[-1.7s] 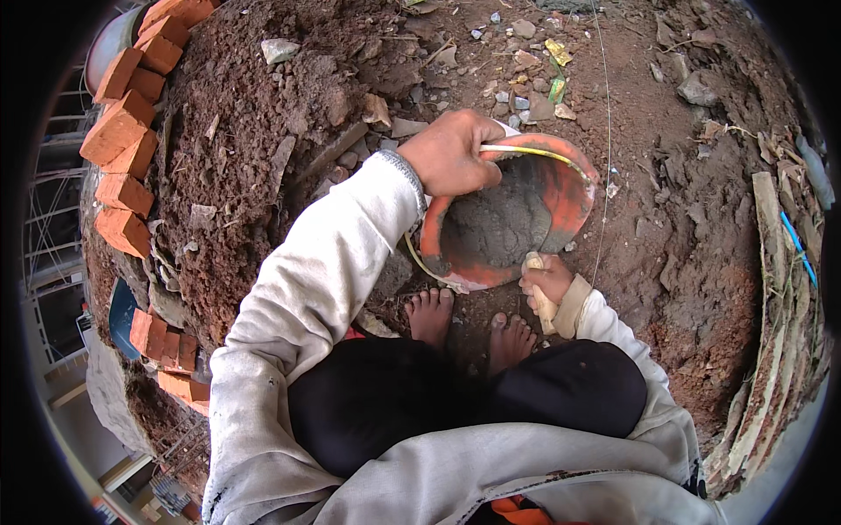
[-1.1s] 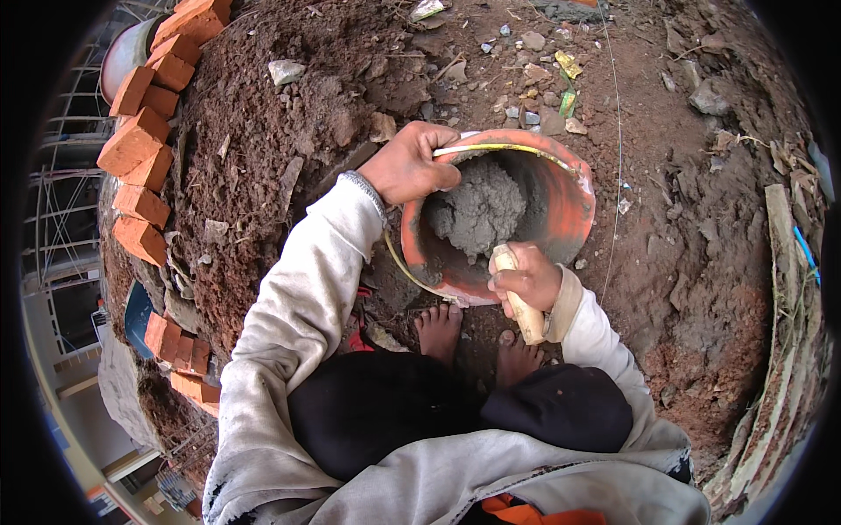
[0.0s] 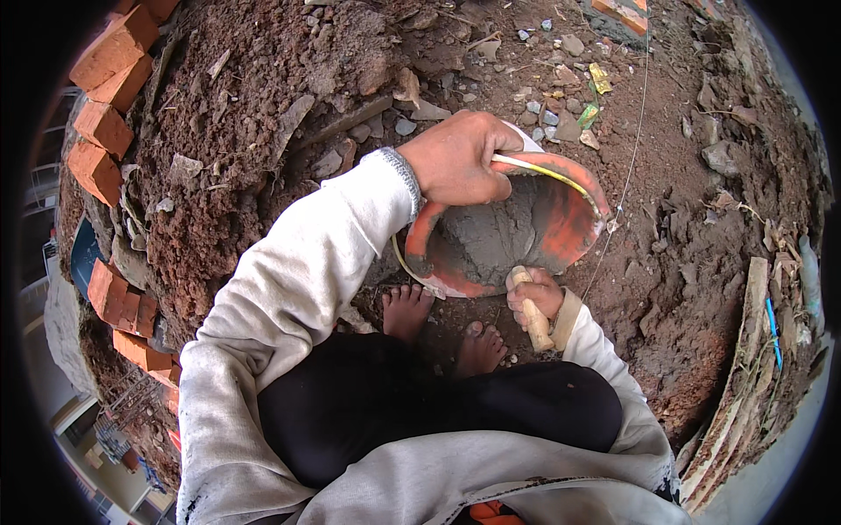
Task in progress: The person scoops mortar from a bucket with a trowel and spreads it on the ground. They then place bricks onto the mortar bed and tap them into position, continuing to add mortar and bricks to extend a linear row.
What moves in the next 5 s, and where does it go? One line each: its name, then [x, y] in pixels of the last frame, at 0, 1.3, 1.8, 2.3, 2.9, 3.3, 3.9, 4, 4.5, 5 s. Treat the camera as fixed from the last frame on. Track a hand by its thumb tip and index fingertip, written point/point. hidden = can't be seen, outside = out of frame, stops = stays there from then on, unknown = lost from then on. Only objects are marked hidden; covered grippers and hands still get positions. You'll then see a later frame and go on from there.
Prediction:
orange mortar bucket with yellow handle: [506, 219] [513, 219] [510, 217] [503, 186] [519, 176] [508, 163] [538, 193] [563, 215] [528, 238] [508, 204]
trowel with wooden handle: [519, 269] [593, 280] [495, 253] [572, 301] [628, 61] [616, 59] [598, 254] [588, 205] [518, 276] [492, 262]
left hand: [495, 185]/[487, 171] [504, 164]/[494, 154] [499, 164]/[493, 159] [467, 107]/[449, 114] [477, 124]/[452, 128] [473, 121]/[447, 130] [483, 172]/[479, 142] [528, 181]/[532, 149] [484, 216]/[497, 194] [452, 167]/[461, 138]
right hand: [514, 293]/[515, 291] [580, 297]/[587, 289] [495, 282]/[500, 274] [582, 338]/[569, 317] [621, 62]/[637, 69] [621, 51]/[620, 62] [601, 284]/[608, 262] [577, 252]/[586, 233] [509, 300]/[513, 294] [493, 299]/[485, 278]

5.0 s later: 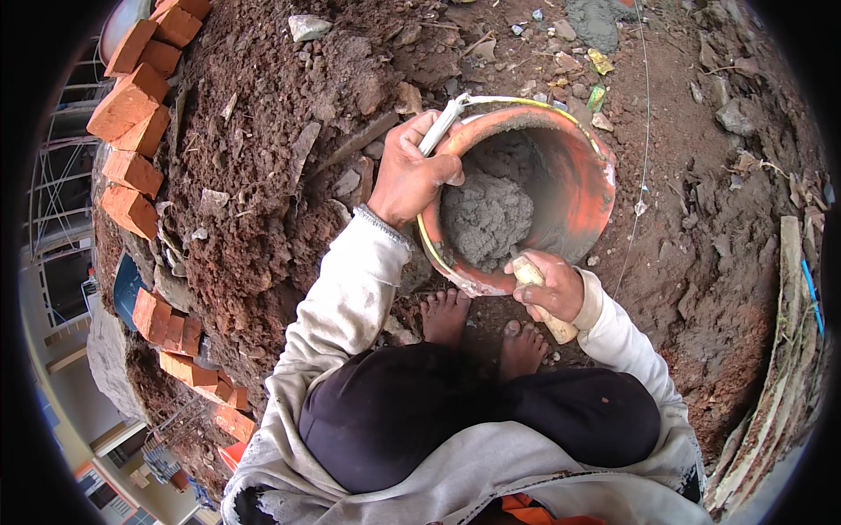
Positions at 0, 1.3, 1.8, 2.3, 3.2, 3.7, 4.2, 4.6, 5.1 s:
orange mortar bucket with yellow handle: [518, 197] [522, 190] [560, 219] [544, 227] [518, 169] [512, 160] [525, 162] [526, 167] [533, 179]
trowel with wooden handle: [516, 259] [633, 115] [589, 212] [537, 269] [696, 95] [632, 57] [637, 47] [629, 40] [658, 99]
left hand: [457, 169]/[461, 140] [464, 157]/[467, 131] [530, 175]/[532, 157] [522, 198]/[530, 172] [448, 114]/[446, 106] [447, 129]/[442, 123] [453, 123]/[448, 117] [451, 122]/[448, 115] [461, 127]/[461, 119]
right hand: [521, 296]/[512, 276] [639, 107]/[634, 121] [577, 255]/[591, 240] [538, 282]/[529, 281] [714, 127]/[681, 108] [617, 59]/[628, 61] [636, 36]/[632, 42] [628, 27]/[628, 37] [664, 100]/[656, 107]

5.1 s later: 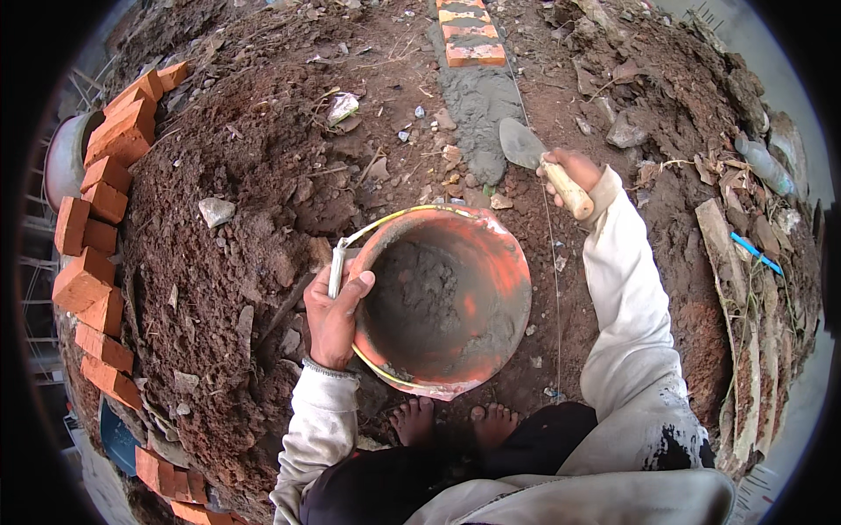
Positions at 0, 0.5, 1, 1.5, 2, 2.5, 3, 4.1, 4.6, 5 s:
orange mortar bucket with yellow handle: [440, 301] [466, 333] [474, 341] [513, 378] [456, 359] [405, 319] [391, 320] [408, 331] [472, 333] [468, 324]
trowel with wooden handle: [544, 160] [468, 343] [486, 312] [502, 366] [437, 369] [559, 246] [510, 157] [544, 243] [502, 360] [487, 322]
left hand: [366, 276]/[364, 265] [433, 308]/[430, 290] [442, 327]/[444, 301] [501, 389]/[519, 353] [375, 391]/[345, 311] [326, 317]/[316, 295] [311, 331]/[301, 307] [346, 332]/[334, 318] [418, 327]/[410, 309] [386, 310]/[381, 282]
right hand: [549, 159]/[544, 168] [501, 364]/[485, 334] [499, 356]/[493, 325] [505, 385]/[507, 381] [468, 400]/[428, 387] [569, 284]/[539, 258] [501, 172]/[509, 169] [550, 252]/[537, 260] [507, 365]/[500, 372] [494, 354]/[495, 335]

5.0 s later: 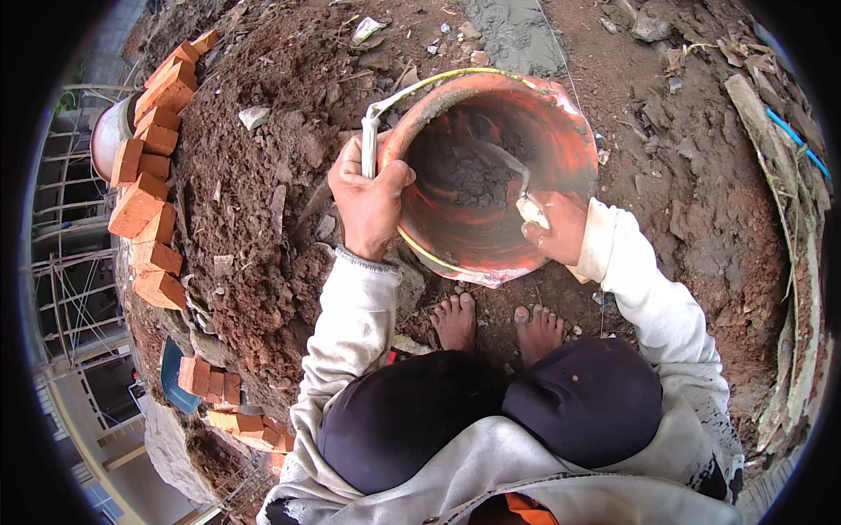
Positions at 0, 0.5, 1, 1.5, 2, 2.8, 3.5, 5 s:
orange mortar bucket with yellow handle: [489, 177] [496, 167] [502, 165] [500, 131] [496, 103] [452, 92] [474, 117] [502, 0]
trowel with wooden handle: [523, 194] [490, 205] [518, 164] [546, 126] [561, 126] [522, 144] [517, 203] [497, 39]
left hand: [404, 161]/[399, 138] [420, 149]/[423, 125] [416, 143]/[419, 121] [412, 133]/[399, 121] [421, 141]/[410, 135] [358, 120]/[342, 103] [386, 106]/[380, 88] outside
right hand: [532, 228]/[534, 210] [532, 237]/[519, 206] [554, 228]/[541, 188] [552, 187]/[553, 145] [554, 165]/[563, 152] [536, 177]/[545, 165] [560, 215]/[510, 218] [508, 45]/[492, 57]

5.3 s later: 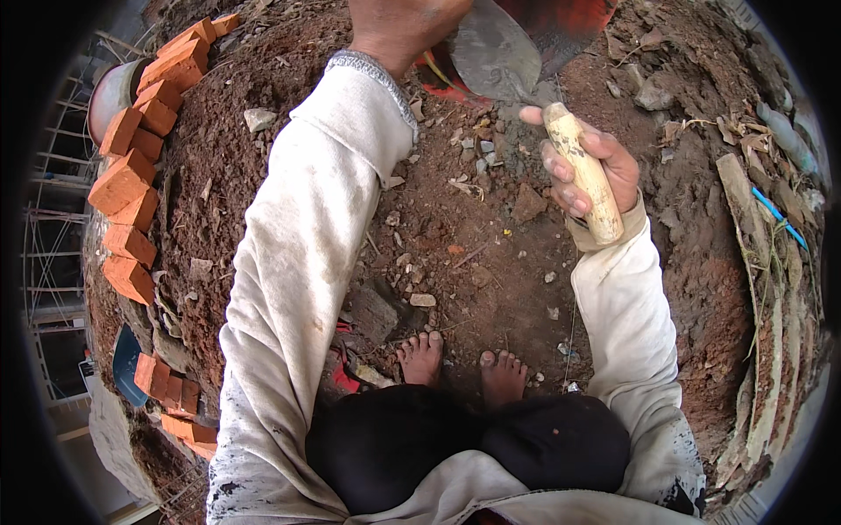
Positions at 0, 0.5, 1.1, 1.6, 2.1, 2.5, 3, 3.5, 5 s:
orange mortar bucket with yellow handle: [526, 33] [227, 150] hidden hidden [148, 482] [194, 434] [174, 429] hidden hidden
trowel with wooden handle: [544, 105] [557, 158] [596, 187] [585, 175] [567, 156] [570, 163] [533, 89] [587, 127] [492, 91]
red clay brick: [118, 133] [118, 133] [118, 133] [118, 133] [118, 133] [118, 133] [118, 133] [118, 133] [169, 2]
right hand: [588, 133]/[530, 114] [567, 162]/[568, 161] [594, 177]/[590, 192] [572, 165]/[569, 185] [582, 159]/[577, 163] [593, 163]/[592, 176] [557, 109]/[544, 96] [575, 169]/[592, 153] [491, 95]/[481, 99]

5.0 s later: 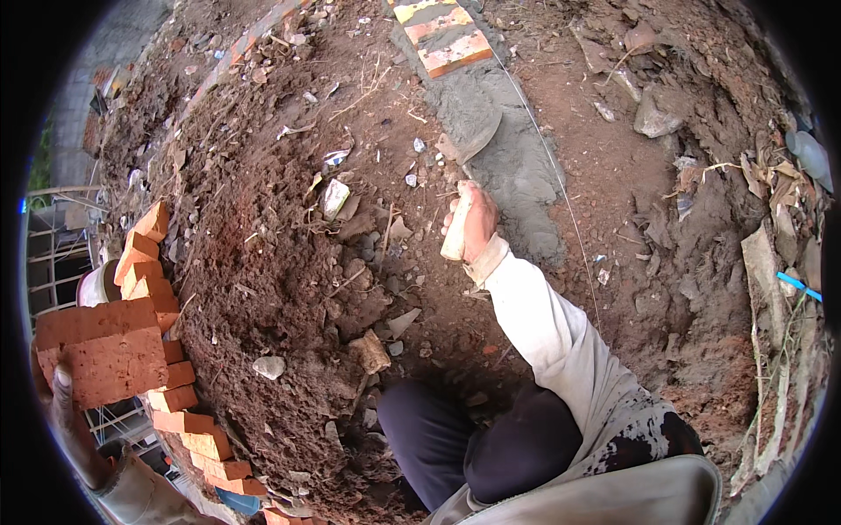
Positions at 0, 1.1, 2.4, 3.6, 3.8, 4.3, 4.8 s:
trowel with wooden handle: [469, 177] [565, 210] [589, 219] [514, 89] [514, 87] [512, 87] [508, 90]
red clay brick: [103, 352] [428, 112] [474, 87] [476, 85] [478, 84] [476, 86] [464, 87]
left hand: [59, 367]/[44, 335] [380, 105]/[381, 126] [445, 78]/[433, 102] [460, 108]/[461, 84] [459, 108]/[463, 85] [458, 108]/[460, 85] [455, 114]/[447, 75]
right hand: [470, 186]/[460, 191] [572, 224]/[576, 215] [598, 244]/[599, 219] [532, 119]/[532, 89] [532, 113]/[532, 83] [528, 113]/[531, 88] [529, 128]/[530, 101]

